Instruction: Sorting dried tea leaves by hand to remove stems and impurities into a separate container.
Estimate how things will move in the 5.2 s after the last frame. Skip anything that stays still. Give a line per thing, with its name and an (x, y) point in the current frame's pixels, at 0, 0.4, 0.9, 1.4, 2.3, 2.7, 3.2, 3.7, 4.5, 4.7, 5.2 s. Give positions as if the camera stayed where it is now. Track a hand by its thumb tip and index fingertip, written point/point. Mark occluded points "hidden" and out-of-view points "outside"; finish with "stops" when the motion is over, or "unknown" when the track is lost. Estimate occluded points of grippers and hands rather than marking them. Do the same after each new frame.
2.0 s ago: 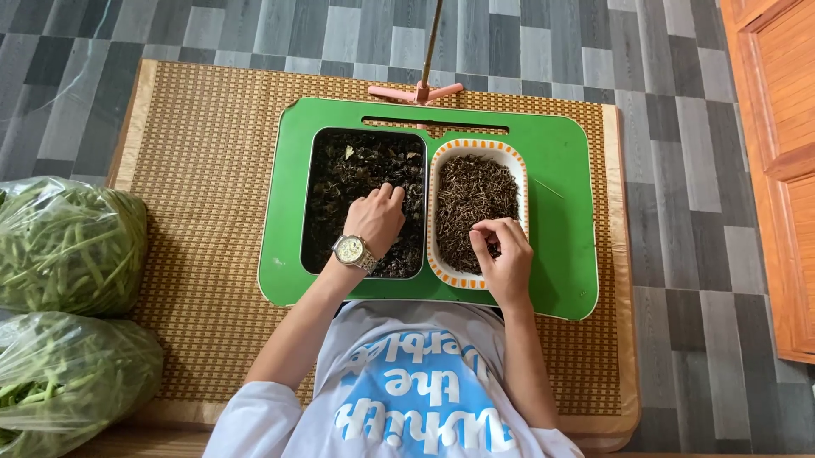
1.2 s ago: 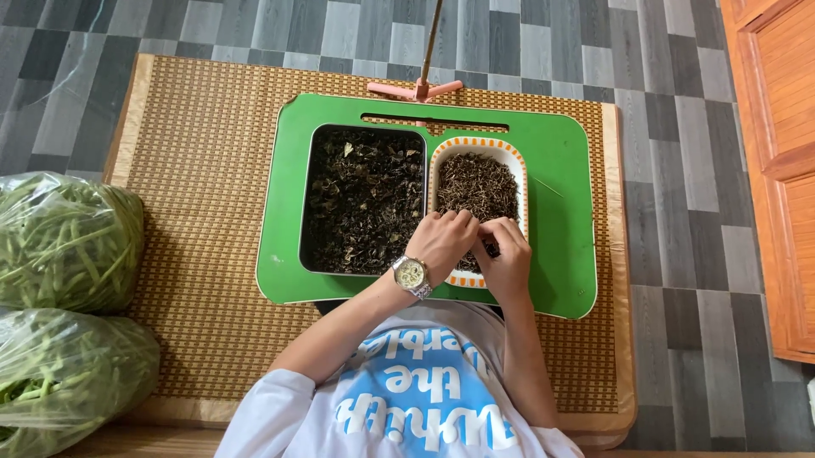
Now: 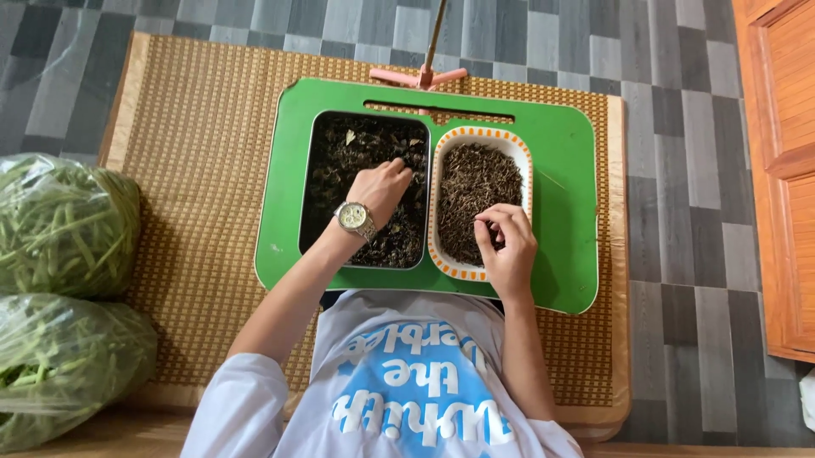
left hand: (397, 187)/(402, 178) (397, 186)/(400, 181) (397, 181)/(400, 176) (435, 196)/(443, 192) (423, 181)/(429, 177) (331, 181)/(300, 144) (342, 194)/(314, 148) (353, 208)/(350, 196) (382, 204)/(388, 199) (382, 200)/(389, 194) (379, 186)/(385, 174)
right hand: (477, 219)/(476, 218) (475, 219)/(475, 220) (472, 222)/(473, 221) (460, 235)/(467, 226) (539, 209)/(543, 187) (515, 201)/(527, 175) (510, 205)/(528, 179) (468, 204)/(481, 186) (448, 225)/(450, 210) (445, 228)/(447, 213) (391, 187)/(353, 180)

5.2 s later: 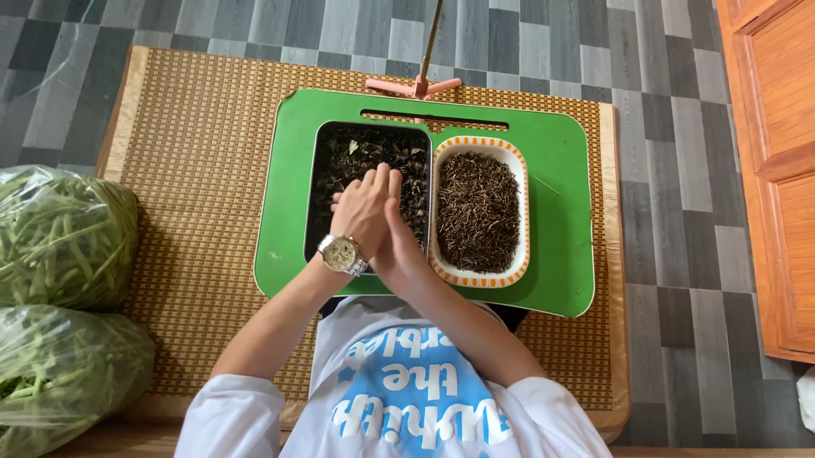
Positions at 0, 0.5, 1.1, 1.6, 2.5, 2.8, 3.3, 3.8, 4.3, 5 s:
left hand: (380, 195)/(386, 183) (390, 183)/(397, 173) (409, 189)/(402, 189) (413, 218)/(404, 216) (377, 260)/(382, 208) (369, 252)/(371, 203) (372, 244)/(367, 194) (378, 213)/(364, 186) (348, 205)/(351, 180) (363, 211)/(362, 177)
right hand: (394, 196)/(355, 190) (361, 226)/(326, 212) (343, 249)/(337, 237) (389, 232)/(392, 228) (451, 236)/(453, 217) (396, 264)/(394, 217) (385, 241)/(381, 207) (386, 215)/(381, 188) (387, 209)/(385, 198) (385, 210)/(384, 205)

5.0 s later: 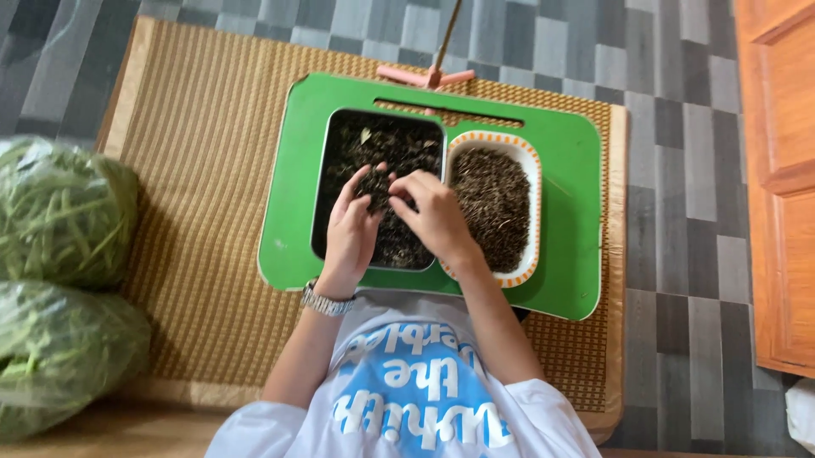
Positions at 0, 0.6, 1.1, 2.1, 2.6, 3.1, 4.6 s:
left hand: (368, 198)/(369, 163) (371, 206)/(369, 177) (371, 199)/(368, 165) (381, 188)/(370, 155) (382, 190)/(371, 157) (386, 195)/(374, 161) (391, 203)/(393, 182)
right hand: (391, 198)/(390, 193) (394, 197)/(391, 196) (397, 194)/(397, 194) (404, 197)/(401, 196) (408, 189)/(409, 192) (408, 184)/(403, 173) (493, 218)/(494, 222)

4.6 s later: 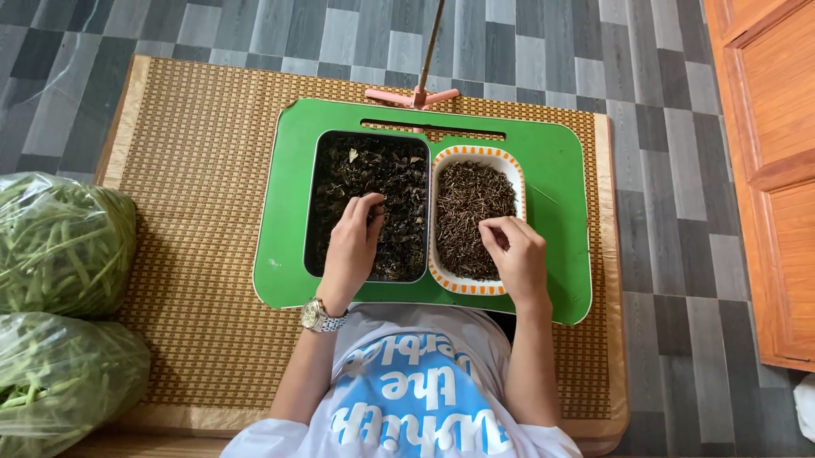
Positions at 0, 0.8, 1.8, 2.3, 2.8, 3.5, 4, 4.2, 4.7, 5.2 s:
left hand: (381, 216)/(381, 195) (379, 249)/(359, 207) (362, 236)/(355, 218) (369, 237)/(360, 222) (351, 203)/(346, 198) (384, 209)/(381, 206) (383, 204)/(388, 200) stops
right hand: (481, 226)/(482, 230) (393, 251)/(371, 199) (513, 446)/(511, 444) unknown

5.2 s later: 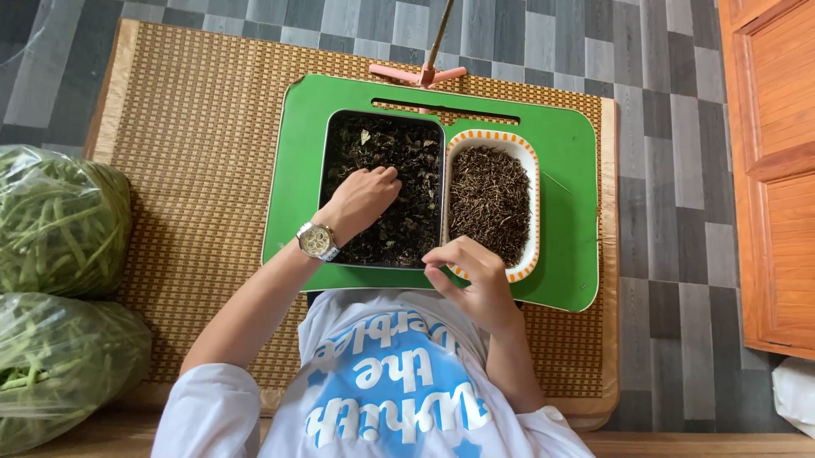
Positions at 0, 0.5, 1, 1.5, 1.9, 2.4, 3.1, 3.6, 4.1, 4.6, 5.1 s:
left hand: (383, 189)/(389, 189) (382, 175)/(381, 172) (376, 177)/(377, 165) (396, 212)/(391, 200) (391, 210)/(394, 201) (388, 205)/(391, 194) (388, 180)/(384, 175) (389, 195)/(390, 191) (386, 206)/(392, 197) (387, 192)/(388, 191) (406, 226)/(401, 228)
right hand: (427, 270)/(426, 263) (445, 266)/(445, 261) (448, 265)/(448, 260) (449, 266)/(449, 260) (450, 267)/(450, 262) (452, 266)/(452, 261) (448, 260)/(450, 256) (449, 261)/(450, 255) (450, 262)/(453, 258) (449, 259)/(451, 254) (401, 232)/(408, 225)

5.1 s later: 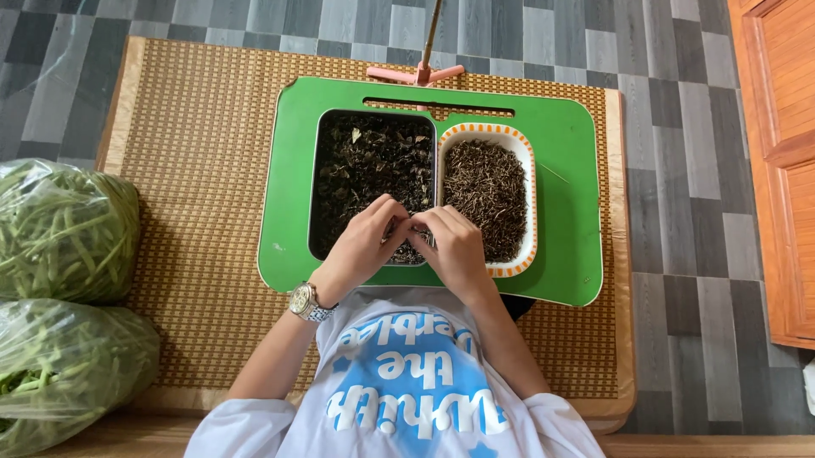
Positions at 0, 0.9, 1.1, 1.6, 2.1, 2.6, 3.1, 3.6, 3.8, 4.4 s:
left hand: (408, 222)/(403, 225) (421, 202)/(420, 191) (413, 200)/(416, 189) (417, 201)/(424, 194) (414, 200)/(422, 194) (392, 206)/(411, 194) (393, 195)/(389, 188) (403, 203)/(413, 193) (401, 200)/(419, 194) (384, 201)/(402, 195)
right hand: (405, 229)/(411, 222) (482, 226)/(493, 230) (481, 228)/(494, 232) (482, 228)/(493, 233) stops

